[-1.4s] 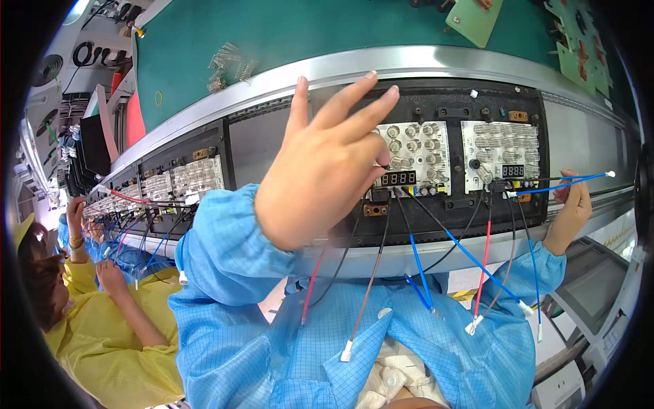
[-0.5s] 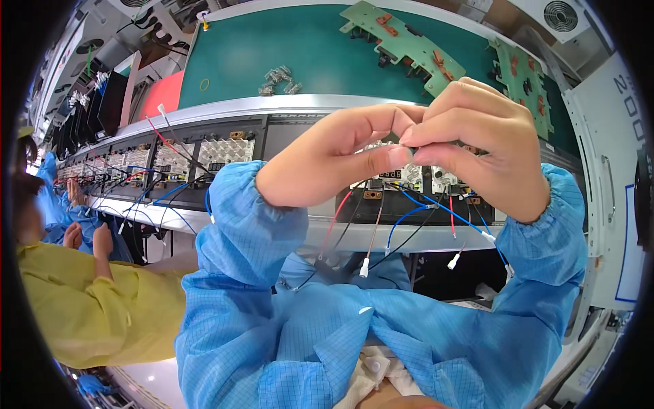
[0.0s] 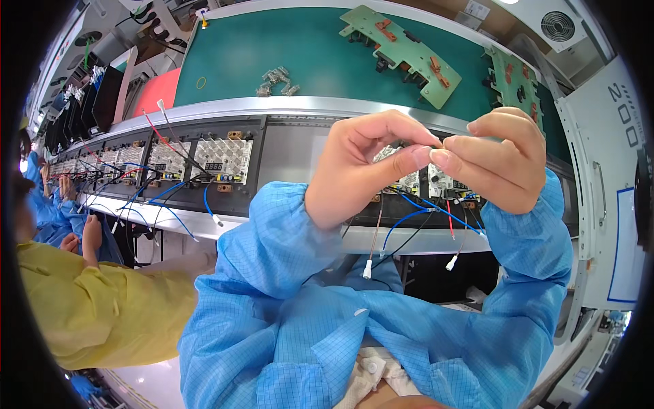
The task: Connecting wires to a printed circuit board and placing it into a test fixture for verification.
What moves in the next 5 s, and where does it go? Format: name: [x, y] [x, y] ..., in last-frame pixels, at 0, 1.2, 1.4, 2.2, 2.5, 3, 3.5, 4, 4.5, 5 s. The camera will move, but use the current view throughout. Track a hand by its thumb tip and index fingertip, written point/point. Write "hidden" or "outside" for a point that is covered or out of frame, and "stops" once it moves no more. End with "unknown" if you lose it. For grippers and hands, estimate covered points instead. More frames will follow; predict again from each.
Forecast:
small green electronic component: [433, 149] [377, 167] [384, 171] hidden hidden hidden hidden hidden hidden hidden
left hand: [427, 156]/[434, 147] [364, 165]/[368, 161] [375, 167]/[380, 163] [368, 173]/[376, 168] [365, 174]/[373, 170] [371, 169]/[383, 165] [390, 172]/[394, 169] [399, 167]/[399, 166] [399, 171]/[401, 171] [389, 169]/[395, 165]
right hand: [455, 165]/[444, 152] [568, 215]/[571, 203] [569, 217]/[571, 205] [571, 218]/[575, 205] [569, 219]/[573, 207] [567, 223]/[567, 212] [567, 218]/[567, 206] [571, 213]/[571, 201] [570, 215]/[569, 203] [564, 211]/[565, 197]

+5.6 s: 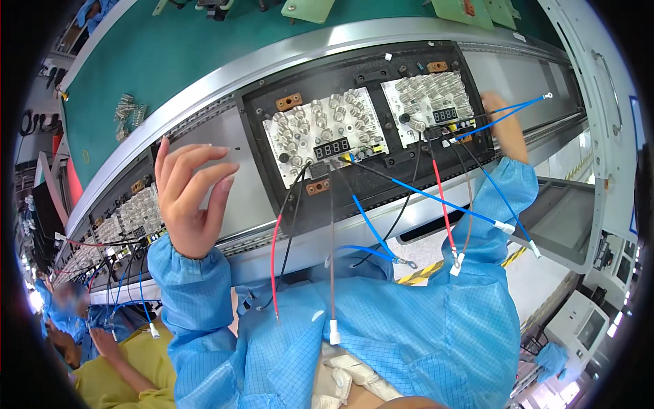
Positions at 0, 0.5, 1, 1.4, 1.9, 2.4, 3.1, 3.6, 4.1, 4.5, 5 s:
small dark electronic component: hidden hidden hidden hidden hidden [371, 57] [368, 117] [363, 119] [361, 117] stops
black carrier tray with two circuit boards: [376, 125] [355, 132] [299, 150] [336, 133] stops
left hand: [225, 178]/[230, 170] [207, 203]/[199, 170] [176, 215]/[165, 181] [172, 219]/[164, 190] [162, 221]/[161, 202] [170, 222]/[172, 209] [177, 230]/[181, 220] [180, 229]/[187, 219] [186, 227]/[192, 219] stops
right hand: [493, 97]/[486, 97] [472, 97]/[462, 102] [427, 106]/[427, 128] [394, 58]/[389, 53] [349, 79]/[344, 74] [384, 53]/[376, 48] [384, 112]/[374, 104] [382, 111]/[370, 105] [375, 108]/[369, 104] [366, 111]/[362, 106] [364, 112]/[362, 107]

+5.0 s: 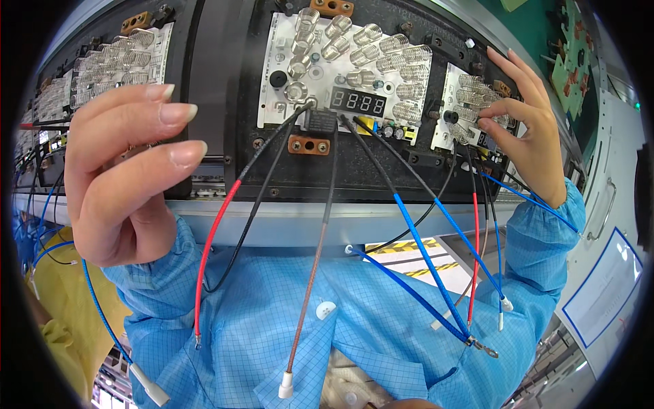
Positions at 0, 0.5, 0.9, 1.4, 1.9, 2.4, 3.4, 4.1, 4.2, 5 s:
blue double wire with ring terminal: [531, 199] [531, 199] [531, 199] [531, 199] [531, 199] [569, 233] [564, 204] [555, 198] stops
left hand: [170, 162]/[181, 147] [153, 167]/[163, 150] [132, 172]/[144, 162] [109, 185]/[106, 178] [139, 192]/[122, 149] [194, 279]/[177, 279] [151, 275]/[149, 263] [152, 260]/[163, 256] [152, 260]/[164, 255] [175, 268]/[161, 268]
right hand: [490, 120]/[494, 115] [496, 124]/[500, 115] [508, 134]/[507, 125] [619, 162]/[605, 151] [580, 238]/[587, 199] [559, 296]/[569, 287] [592, 242]/[598, 231] [572, 197]/[584, 195] [571, 197]/[584, 194] [590, 269]/[598, 251]

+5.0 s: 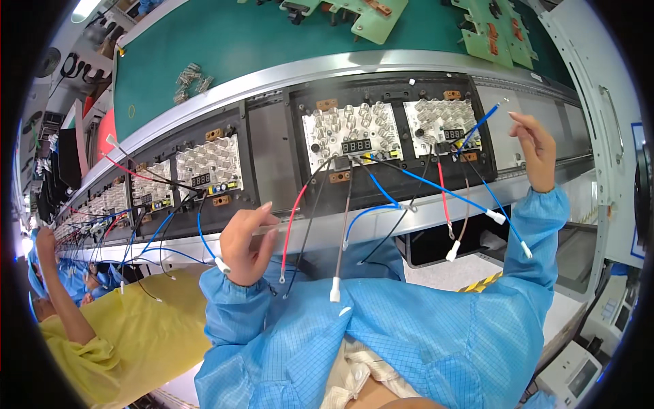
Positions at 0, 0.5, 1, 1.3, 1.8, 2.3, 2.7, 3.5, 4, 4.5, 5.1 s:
green fixture cover plate with brown latches: [347, 10] [347, 10] outside outside outside [327, 44] [375, 73] [379, 107] [372, 103] [373, 116] [377, 117]
left hand: [269, 228]/[269, 206] [259, 325]/[263, 317] [132, 16]/[135, 3] [117, 88]/[116, 96] outside/[139, 2] [160, 78]/[164, 74] [234, 74]/[235, 72] [253, 108]/[250, 111] [242, 101]/[244, 99] [240, 126]/[239, 121] [244, 125]/[243, 121]
right hand: [518, 130]/[509, 117] [531, 68]/[510, 54] [365, 16]/[361, 22] outside/[392, 1] outside [464, 73]/[467, 45] [492, 100]/[483, 72] [484, 128]/[478, 104] [483, 121]/[481, 96] [479, 131]/[477, 97] [484, 132]/[478, 97]

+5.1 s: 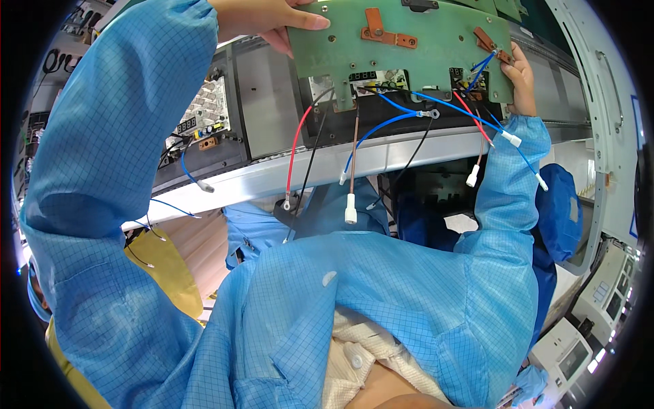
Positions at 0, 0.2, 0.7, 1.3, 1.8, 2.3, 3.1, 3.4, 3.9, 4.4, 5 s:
green fixture cover plate with brown latches: [414, 47] [416, 47] [426, 47] [427, 48] [425, 49] [416, 49] [428, 69] [442, 53] [429, 56] [432, 54] [444, 55]
left hand: [328, 22]/[312, 28] [335, 24]/[314, 29] [345, 24]/[318, 23] [339, 34]/[321, 27] [336, 33]/[322, 27] [333, 30]/[318, 25] [350, 14]/[327, 19] [347, 15]/[319, 22] [350, 24]/[324, 26] [355, 30]/[313, 24] [358, 31]/[306, 22]
right hand: [502, 64]/[495, 40] [505, 68]/[496, 40] [517, 72]/[505, 31] [517, 72]/[503, 29] [520, 78]/[512, 36] [510, 69]/[502, 35] [519, 55]/[502, 23] [526, 54]/[519, 37] [517, 64]/[500, 32] [520, 64]/[506, 36] [522, 61]/[508, 36]

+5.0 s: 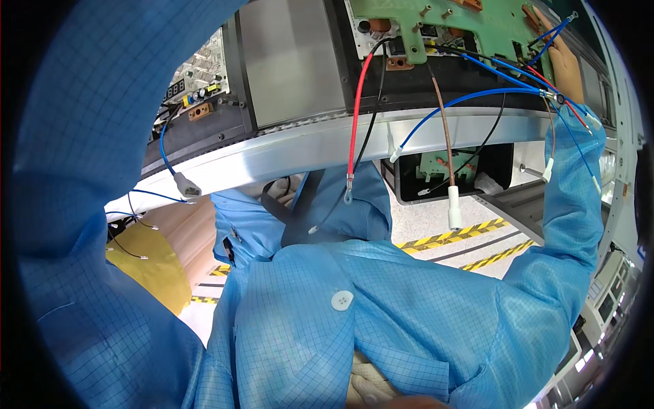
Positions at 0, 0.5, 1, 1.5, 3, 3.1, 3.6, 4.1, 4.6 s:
green fixture cover plate with brown latches: [478, 25] [481, 21] [463, 19] [446, 12] [450, 8] [451, 8] [464, 19] [454, 12] [466, 14]
left hand: outside outside outside outside outside outside outside outside [368, 16]/outside
right hand: [552, 46]/[539, 19] [554, 47]/[540, 14] [541, 43]/[535, 8] [529, 7]/[515, 1] [536, 0]/outside [536, 0]/outside [539, 11]/[525, 5] [531, 7]/outside [525, 7]/outside

